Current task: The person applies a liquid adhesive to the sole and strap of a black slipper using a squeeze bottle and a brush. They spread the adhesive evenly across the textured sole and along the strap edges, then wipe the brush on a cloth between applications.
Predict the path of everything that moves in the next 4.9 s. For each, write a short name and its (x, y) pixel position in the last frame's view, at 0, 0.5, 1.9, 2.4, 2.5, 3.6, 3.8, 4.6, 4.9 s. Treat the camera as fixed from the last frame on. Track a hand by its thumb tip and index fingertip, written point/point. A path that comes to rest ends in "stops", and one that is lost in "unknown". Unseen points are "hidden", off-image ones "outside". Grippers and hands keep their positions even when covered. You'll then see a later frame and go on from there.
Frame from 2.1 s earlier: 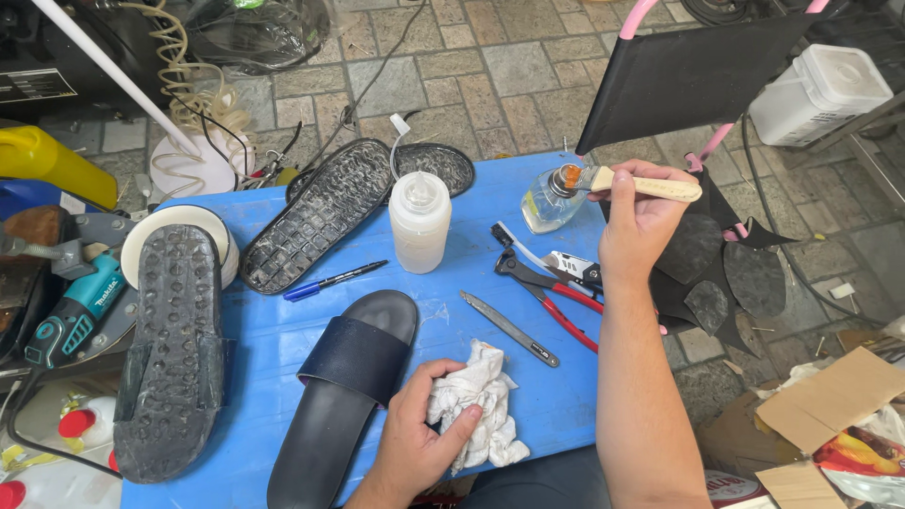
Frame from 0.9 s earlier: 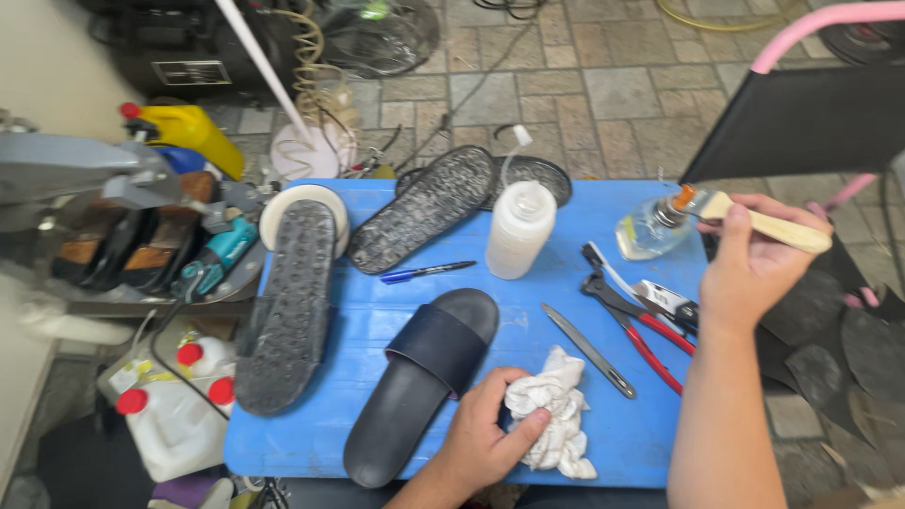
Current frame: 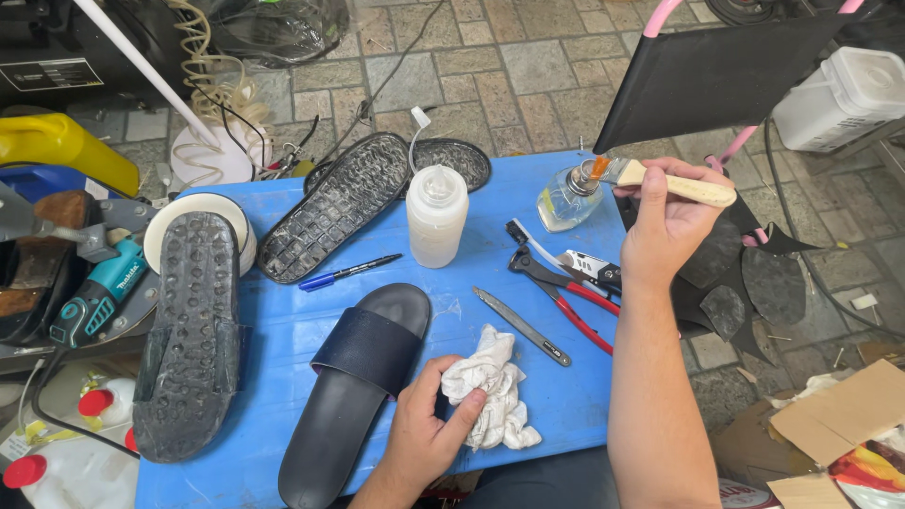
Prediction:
wooden-handled brush with orange bristles: (662, 181) (646, 275) (562, 385) (569, 386) (572, 380) (579, 380) (571, 380) (579, 396) (572, 372)
white cloth: (489, 390) (488, 369) (486, 450) (470, 392) (493, 403) (502, 421) (508, 420) (423, 470) outside
left hand: (482, 396)/(468, 366) (474, 355)/(465, 333) (493, 381)/(495, 382) (455, 343)/(468, 339) (489, 365)/(493, 348) (498, 363)/(501, 347) (486, 352)/(496, 342) (436, 410)/(443, 392) outside
right hand: (654, 172)/(681, 169) (656, 271)/(666, 264) (570, 384)/(576, 372) (576, 388)/(585, 376) (575, 378)/(582, 371) (579, 385)/(588, 369) (571, 389)/(581, 378) (562, 412)/(593, 408) (566, 376)/(585, 363)

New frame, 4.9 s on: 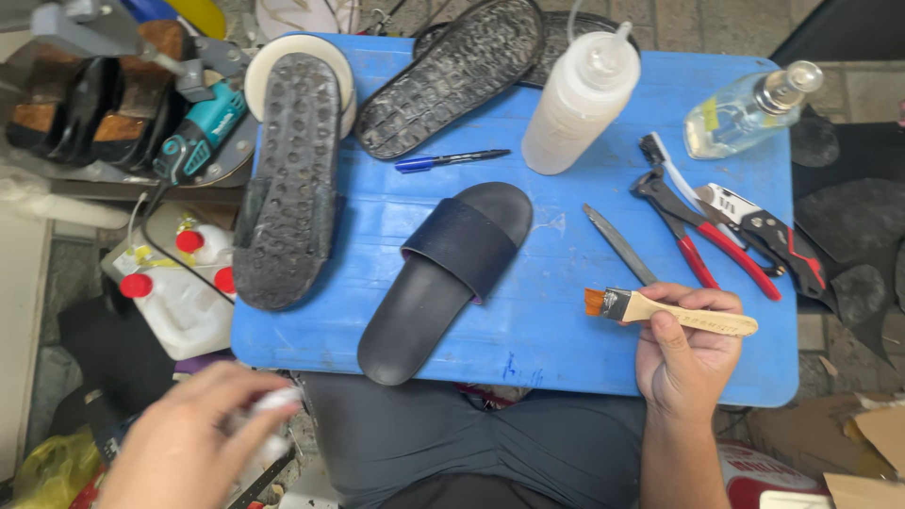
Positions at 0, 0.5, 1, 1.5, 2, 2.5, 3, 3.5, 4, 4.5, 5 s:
wooden-handled brush with orange bristles: (667, 314) (637, 301) (643, 307) (608, 316) (501, 278) (539, 259) (546, 185) (637, 197) (638, 209) (633, 208) (632, 213)
white cloth: (269, 421) (221, 366) stops
black slipper with navy strap: (444, 280) (444, 280) (452, 259) (437, 265) (451, 270) (456, 270) (455, 281) stops
white squeeze bottle: (580, 105) (580, 105) (580, 105) (580, 105) (580, 105) (580, 105) (570, 99) (656, 131) (658, 138) (652, 136) (643, 144)
left hand: (293, 408)/(284, 385) (302, 367)/(313, 338) (469, 340)/(465, 289) (423, 322)/(399, 275) (446, 323)/(450, 254) (437, 251)/(436, 221) (434, 265)/(431, 237) (439, 282)/(433, 251) stops
right hand: (661, 317)/(685, 307) (653, 294)/(650, 294) (680, 292)/(653, 298) (630, 291)/(609, 291) (469, 263)/(482, 244) (520, 213)/(520, 208) (597, 109)/(539, 97) (698, 140)/(644, 131) (666, 161)/(662, 140) (665, 155)/(679, 134) (657, 164)/(673, 137)

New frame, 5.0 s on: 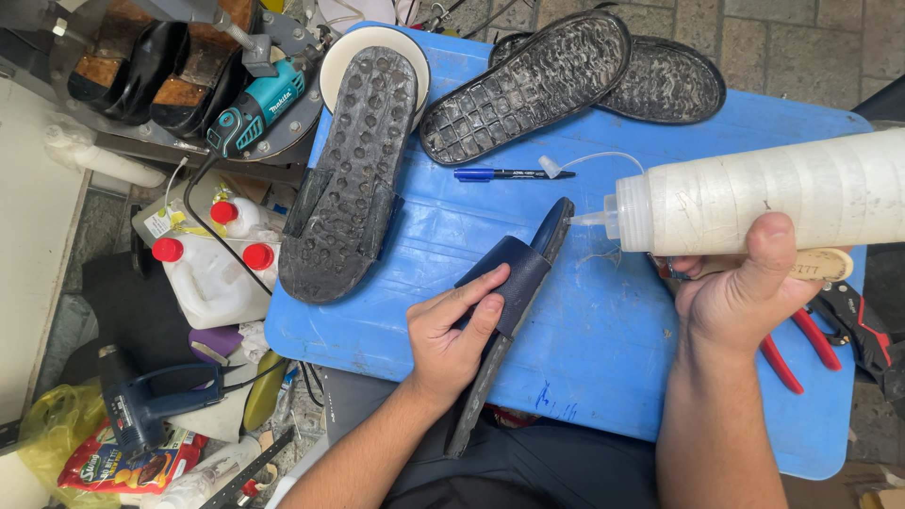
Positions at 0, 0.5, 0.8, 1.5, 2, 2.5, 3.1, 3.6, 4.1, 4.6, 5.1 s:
wooden-handled brush with orange bristles: (728, 264) (800, 271) (802, 276) (695, 271) (614, 234) (691, 272) (675, 265) (646, 272) (646, 290) (660, 256) (650, 287)
black slipper with navy strap: (515, 305) (512, 303) (512, 304) (495, 316) (484, 333) (485, 328) stops
white squeeze bottle: (761, 195) (745, 203) (739, 208) (725, 203) (670, 141) (655, 147) stops
left hand: (499, 299)/(499, 268) (499, 297)/(499, 267) (499, 298)/(499, 267) (479, 302)/(479, 272) (469, 322)/(468, 290) (479, 325)/(478, 292) (484, 330)/(482, 296) stops
right hand: (776, 220)/(787, 190) (770, 229)/(769, 199) (763, 240)/(757, 209) (804, 205)/(726, 190) (689, 168)/(574, 167) (805, 255)/(700, 240) (643, 258)/(666, 251) (619, 264)/(639, 261) (619, 284)/(641, 282) (633, 252)/(651, 247) (622, 282)/(647, 280)

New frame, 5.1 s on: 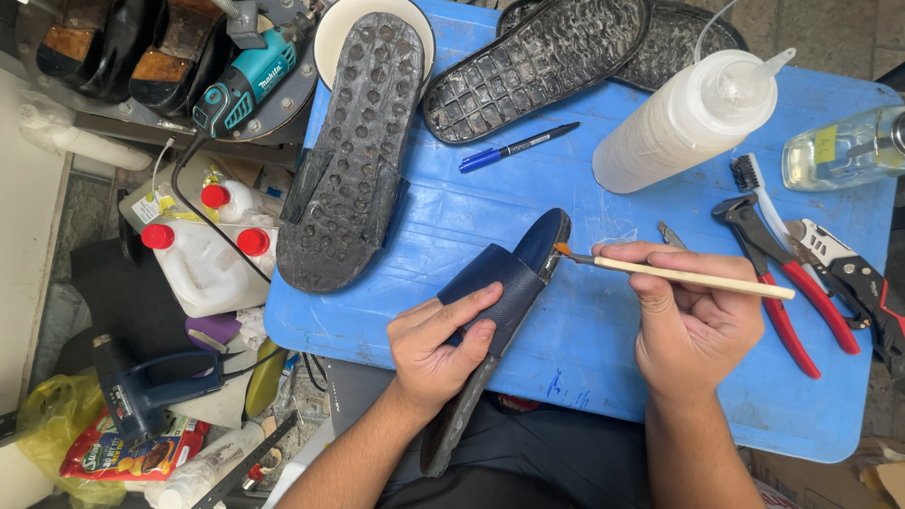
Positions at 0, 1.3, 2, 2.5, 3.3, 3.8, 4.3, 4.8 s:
wooden-handled brush with orange bristles: (670, 274) (653, 299) (637, 295) (612, 362) (581, 368) (570, 385) (595, 360) (588, 367)
black slipper with navy strap: (496, 315) (494, 312) (492, 311) (490, 312) (481, 307) stops
left hand: (493, 320)/(491, 287) (490, 317)/(488, 282) (484, 313)/(482, 280) (484, 310)/(482, 278) (475, 305)/(473, 272) stops
right hand: (640, 270)/(667, 267) (629, 295)/(652, 290) (625, 297)/(643, 292) (586, 353)/(621, 344) (553, 359)/(575, 344) (540, 381)/(560, 362) (570, 351)/(603, 342) (562, 355)/(598, 350)

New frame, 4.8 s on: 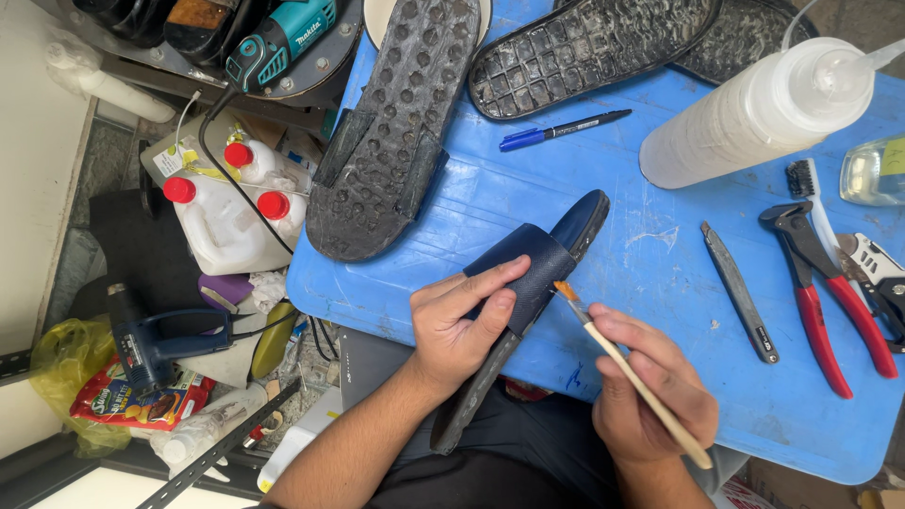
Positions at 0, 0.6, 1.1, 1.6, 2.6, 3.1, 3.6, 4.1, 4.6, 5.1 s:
wooden-handled brush with orange bristles: (629, 372) (756, 315) (679, 226) (751, 302) (769, 355) (757, 386) (709, 341) (661, 254) (741, 317) (677, 352)
black slipper with navy strap: (520, 296) (521, 283) (523, 283) (527, 279) (532, 278) (531, 278) (529, 277) (536, 280) stops
white squeeze bottle: (755, 115) (755, 115) (755, 115) (793, 238) (773, 296) (764, 326) (743, 281) (742, 161) (754, 156) (754, 156)
left hand: (512, 291)/(515, 257) (494, 263)/(506, 227) (503, 271)/(506, 227) (513, 273)/(517, 223) (516, 272)/(519, 222) (514, 271)/(517, 225) (514, 273)/(518, 221) (523, 274)/(524, 225) (533, 289)/(532, 235) (533, 291)/(535, 237)
right hand: (602, 357)/(643, 355) (751, 308)/(767, 310) (796, 175)/(635, 166) (872, 256)/(780, 208) (758, 315)/(820, 264) (742, 342)/(787, 290) (789, 299)/(734, 259) (783, 180)/(625, 165) (810, 295)/(752, 284) (637, 328)/(663, 312)

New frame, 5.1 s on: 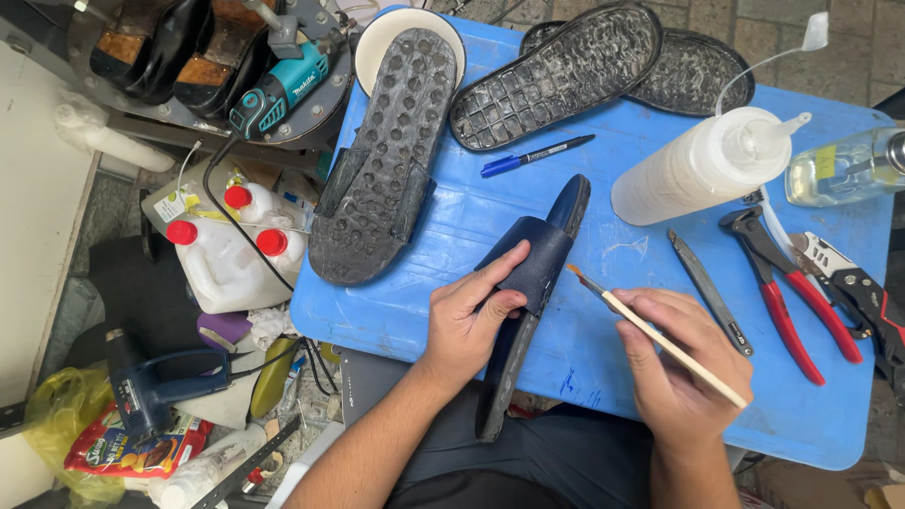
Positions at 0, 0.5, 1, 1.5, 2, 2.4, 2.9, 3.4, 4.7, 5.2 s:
wooden-handled brush with orange bristles: (653, 335) (624, 361) (621, 361) (627, 359) (628, 331) (635, 352) (643, 356) (634, 379) (637, 237) (772, 328)
black slipper with navy strap: (530, 288) (529, 287) (528, 284) (530, 283) (532, 281) (531, 281) (533, 280) (538, 285) (520, 270) (583, 234)
white squeeze bottle: (700, 167) (700, 167) (700, 167) (700, 167) (700, 167) (700, 167) (700, 167) (700, 167) (699, 156) (833, 264)
left hand: (525, 294)/(523, 246) (524, 294)/(522, 246) (523, 289)/(521, 242) (524, 288)/(522, 242) (524, 288)/(522, 241) (523, 287)/(523, 241) (518, 284)/(522, 239) (527, 295)/(528, 250) (512, 273)/(515, 236) (575, 230)/(580, 181)
right hand: (618, 318)/(638, 301) (590, 339)/(604, 325) (587, 344)/(597, 332) (594, 346)/(605, 332) (596, 322)/(607, 305) (605, 343)/(612, 329) (610, 352)/(619, 334) (610, 378)/(621, 360) (730, 170)/(617, 156) (898, 305)/(801, 245)

